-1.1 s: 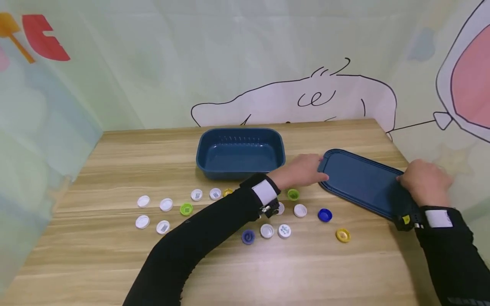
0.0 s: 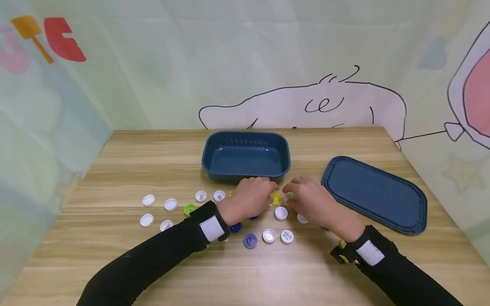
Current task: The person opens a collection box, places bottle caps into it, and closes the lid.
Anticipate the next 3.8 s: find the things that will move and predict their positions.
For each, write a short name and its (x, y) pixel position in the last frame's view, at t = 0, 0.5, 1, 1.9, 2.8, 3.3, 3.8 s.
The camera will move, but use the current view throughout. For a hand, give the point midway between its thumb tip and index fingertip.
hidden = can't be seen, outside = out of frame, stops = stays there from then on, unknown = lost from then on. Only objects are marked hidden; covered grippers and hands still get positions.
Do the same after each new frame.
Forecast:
yellow bottle cap: (276, 198) (276, 199) (274, 196) (273, 147) hidden hidden hidden
left hand: (279, 193) (277, 199) (279, 196) (280, 149) (269, 147) (268, 150) (267, 152)
right hand: (291, 198) (283, 198) (282, 200) (282, 153) (276, 150) stops

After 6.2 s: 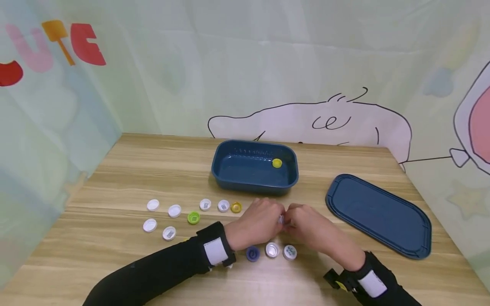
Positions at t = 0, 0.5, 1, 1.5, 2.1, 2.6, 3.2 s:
white bottle cap: (282, 219) (284, 193) (279, 161) (274, 170) hidden hidden (277, 172)
left hand: (286, 222) (291, 194) (284, 161) (275, 166) stops
right hand: (288, 228) (289, 202) (284, 169) (281, 170) (282, 171) (283, 171) (284, 167)

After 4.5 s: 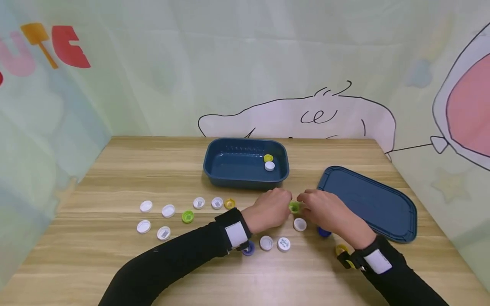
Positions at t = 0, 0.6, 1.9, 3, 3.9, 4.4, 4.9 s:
green bottle cap: (295, 207) (294, 207) (271, 153) hidden (269, 174) stops
left hand: (292, 208) (293, 207) (275, 161) (270, 169) (271, 171) (273, 175) (268, 217)
right hand: (304, 207) (301, 208) (280, 160) (276, 169) (279, 163) (288, 190) (297, 222)

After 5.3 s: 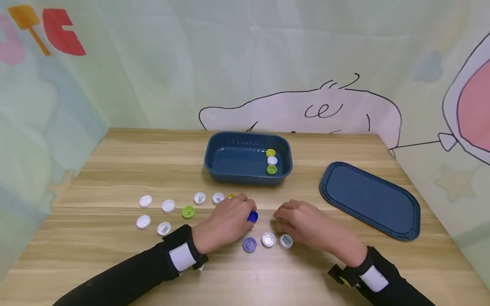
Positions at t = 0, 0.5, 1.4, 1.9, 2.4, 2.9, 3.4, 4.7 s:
blue bottle cap: (253, 217) (255, 217) (260, 166) (262, 147) hidden hidden hidden (263, 152)
left hand: (258, 216) (259, 218) (272, 168) (271, 149) (265, 153) (266, 151) (267, 152) (283, 171)
right hand: (282, 222) (265, 220) (270, 174) (269, 154) (272, 155) (274, 157) (273, 158) (288, 173)

